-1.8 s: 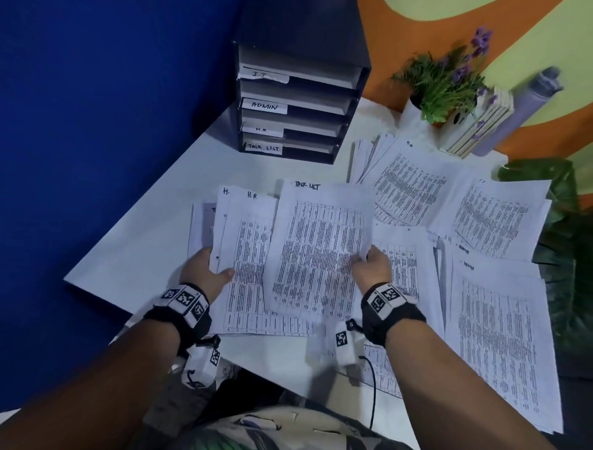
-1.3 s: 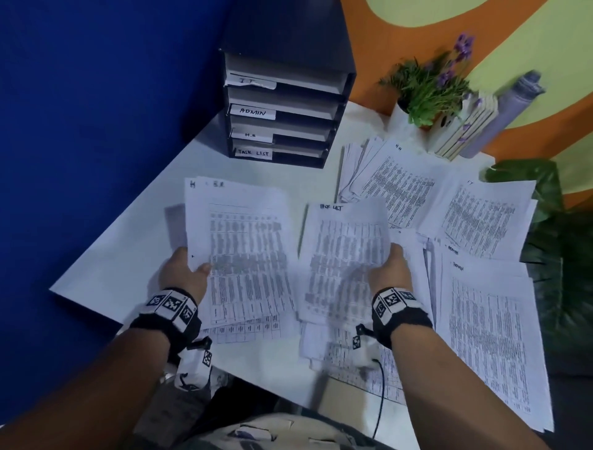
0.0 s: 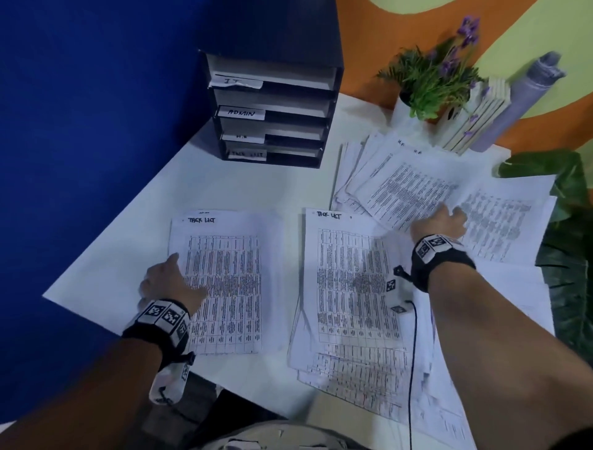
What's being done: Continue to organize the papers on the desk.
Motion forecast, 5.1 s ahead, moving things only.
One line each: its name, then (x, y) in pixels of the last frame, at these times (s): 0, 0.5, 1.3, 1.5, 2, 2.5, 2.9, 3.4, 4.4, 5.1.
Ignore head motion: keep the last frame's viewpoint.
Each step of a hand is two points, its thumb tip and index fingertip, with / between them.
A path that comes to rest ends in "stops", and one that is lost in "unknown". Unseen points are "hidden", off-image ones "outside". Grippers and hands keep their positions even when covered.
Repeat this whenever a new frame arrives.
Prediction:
bunch of printed sheets marked TASK LIST: (225, 281) (244, 286) (248, 297) (250, 292) (257, 284) (266, 299) (264, 309) (256, 301) (258, 283) (366, 292)
left hand: (207, 291)/(173, 256) (199, 277)/(196, 270) (185, 276)/(178, 267) (199, 280)/(191, 275) (179, 269)/(186, 275) (198, 292)/(168, 257) (183, 278)/(170, 265) (156, 265)/(155, 267) (194, 267)/(196, 264) (188, 280)/(175, 264)
right hand: (422, 224)/(437, 207) (289, 271)/(295, 262) (301, 274)/(303, 274) (295, 275)/(305, 261) (296, 274)/(302, 268) (320, 287)/(318, 280) (313, 291)/(316, 277) (304, 284)/(303, 278) (300, 263)/(303, 253) (407, 283)/(428, 252)

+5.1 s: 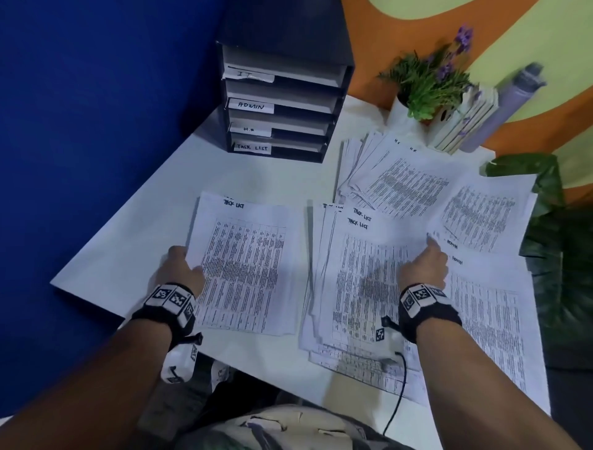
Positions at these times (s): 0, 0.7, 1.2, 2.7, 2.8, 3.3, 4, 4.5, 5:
bunch of printed sheets marked TASK LIST: (371, 278) (381, 271) (381, 271) hidden hidden hidden hidden hidden hidden
few printed sheets marked TASK LIST: (243, 266) (256, 263) (268, 267) (335, 262) (355, 265) (376, 323) (376, 323) (376, 323) (331, 274)
printed sheet marked H.R.: hidden hidden (195, 246) (251, 232) (263, 228) (303, 182) (286, 192) (309, 212) (406, 170)
printed sheet marked TASK LIST: hidden hidden hidden (236, 177) (242, 169) (312, 73) (373, 263) (398, 244) (398, 244)
left hand: (199, 267)/(185, 252) (206, 262)/(206, 271) (203, 266)/(195, 269) (234, 241)/(232, 240) (229, 235)/(230, 231) (262, 195)/(260, 194) (255, 209)/(254, 210) (266, 224)/(264, 222) (270, 253)/(258, 233)
right hand: (409, 270)/(428, 241) (305, 259)/(312, 249) (323, 261)/(326, 258) (369, 268)/(367, 262) (392, 266)/(389, 257) (386, 231)/(390, 213) (403, 281)/(422, 254) (379, 265)/(370, 254) (425, 227)/(434, 205)

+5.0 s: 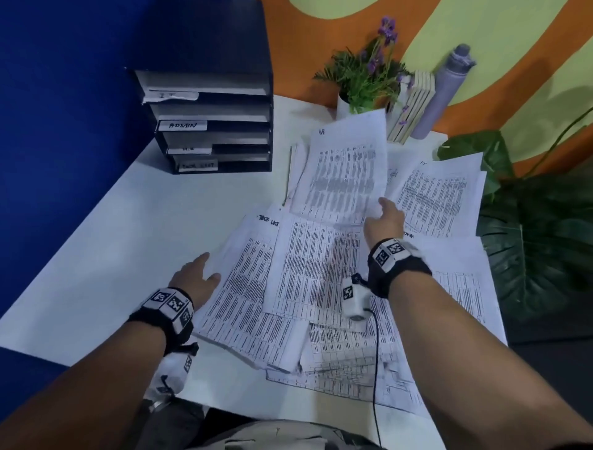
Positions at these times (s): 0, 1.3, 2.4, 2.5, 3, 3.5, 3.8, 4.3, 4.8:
stack of papers marked TASK LIST: (301, 302) (297, 295) (237, 209) (250, 194) (231, 168) (222, 203) (200, 209) (195, 212) (205, 212)
printed sheet marked H.R.: (343, 169) (318, 188) hidden hidden hidden hidden hidden hidden hidden
left hand: (218, 272)/(206, 253) (259, 283)/(234, 270) (179, 234)/(180, 216) (175, 219)/(174, 202) (184, 207)/(169, 193) (178, 200)/(168, 192) (178, 202)/(146, 189) (167, 188)/(153, 189) (170, 202)/(135, 176)
right hand: (371, 223)/(379, 199) (332, 303)/(351, 268) (258, 238)/(298, 213) (257, 235)/(294, 213) (268, 185)/(308, 161) (258, 211)/(278, 180) (251, 176)/(236, 109) (234, 191)/(210, 110) (253, 218)/(259, 178)

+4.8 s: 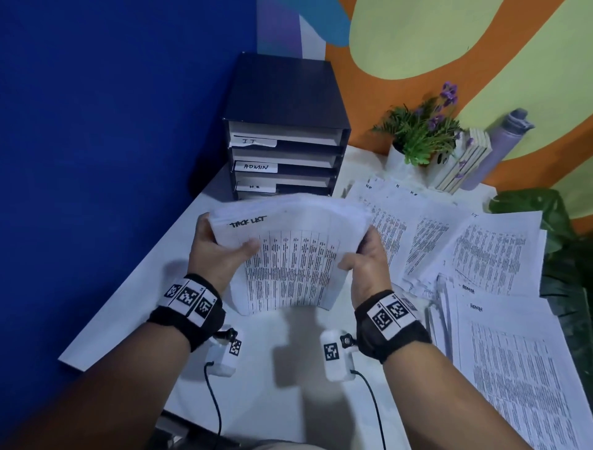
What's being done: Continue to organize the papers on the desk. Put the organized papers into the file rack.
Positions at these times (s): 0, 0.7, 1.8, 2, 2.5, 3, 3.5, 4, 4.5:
stack of papers marked TASK LIST: (289, 255) (284, 249) (281, 246) (274, 236) (282, 212) (281, 216) (265, 238) hidden hidden
dark blue four-tier file rack: (287, 130) (287, 130) (287, 130) (287, 130) (287, 130) (285, 130) (275, 159) (280, 162) (272, 159)
left hand: (261, 244)/(233, 217) (250, 259)/(246, 247) (247, 261)/(248, 256) (238, 248)/(238, 244) (246, 190)/(239, 187) (227, 150)/(221, 146) (205, 185)/(201, 187) (208, 186)/(206, 186) (242, 234)/(222, 206)
right hand: (340, 267)/(345, 228) (320, 244)/(328, 218) (312, 237)/(317, 235) (302, 227)/(304, 226) (311, 224)/(314, 218) (313, 225)/(319, 219) (305, 236)/(306, 237) (299, 240)/(306, 237) (355, 295)/(352, 285)

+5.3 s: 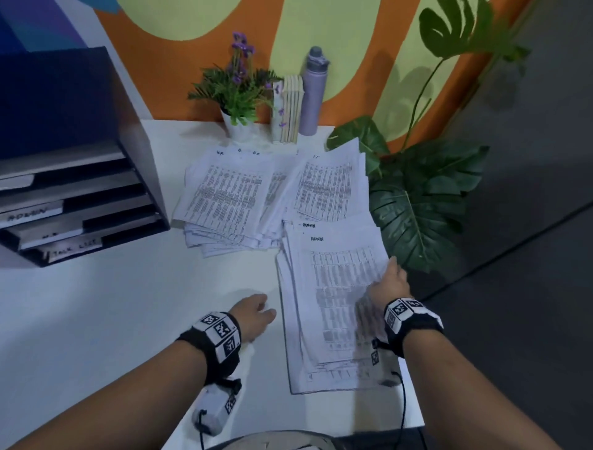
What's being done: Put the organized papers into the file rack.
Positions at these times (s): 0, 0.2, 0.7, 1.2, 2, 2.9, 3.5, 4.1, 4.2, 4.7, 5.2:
stack of papers marked ADMIN: (338, 302) (322, 304) (297, 326) (192, 293) (72, 286) (60, 270) (29, 293) (77, 281) (80, 290) (50, 272) (34, 224)
left hand: (273, 308)/(263, 294) (280, 297)/(276, 296) (256, 333)/(251, 306) (137, 310)/(148, 283) (71, 275)/(41, 252) (30, 245)/outside outside (65, 286)/(39, 260) (60, 294)/(46, 275) (24, 325)/(24, 306) outside/(2, 238)
right hand: (374, 287)/(394, 258) (361, 305)/(376, 277) (341, 312)/(350, 284) (241, 286)/(268, 254) (168, 246)/(132, 195) (168, 257)/(157, 216) (154, 276)/(132, 249) (151, 250)/(156, 219) (147, 250)/(156, 217) (121, 216)/(132, 211) (122, 222)/(136, 216)

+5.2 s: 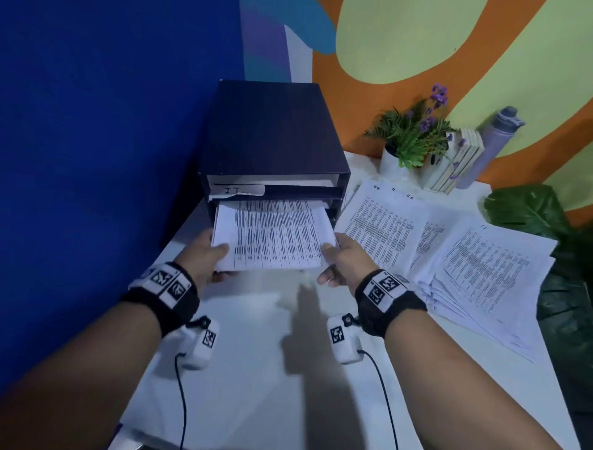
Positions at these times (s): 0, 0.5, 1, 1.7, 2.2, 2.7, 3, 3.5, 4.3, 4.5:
stack of papers marked ADMIN: (274, 234) (275, 208) hidden hidden hidden hidden hidden hidden hidden hidden
stack of papers marked IT: (486, 276) (486, 276) (486, 276) (480, 272) (473, 272) (464, 298) (463, 317) (509, 212) (343, 274) (346, 285)
stack of papers marked H.R.: (389, 232) (389, 232) (389, 232) (397, 238) (401, 234) (390, 280) (375, 321) (379, 379) stops
left hand: (227, 243)/(228, 232) (243, 217)/(245, 211) (294, 242)/(295, 233) (358, 250)/(336, 252) (359, 259)/(335, 246) (339, 317)/(322, 317) (317, 356)/(299, 366) (304, 305)/(262, 263) (322, 277)/(293, 250) (319, 278)/(306, 257)
right hand: (321, 245)/(325, 240) (314, 222)/(312, 210) (368, 260)/(366, 251) (515, 310)/(543, 306) (504, 304)/(513, 308) (507, 319)/(522, 324) (521, 354)/(515, 346) (554, 280)/(574, 263) (401, 291)/(424, 256) (420, 274)/(463, 222)

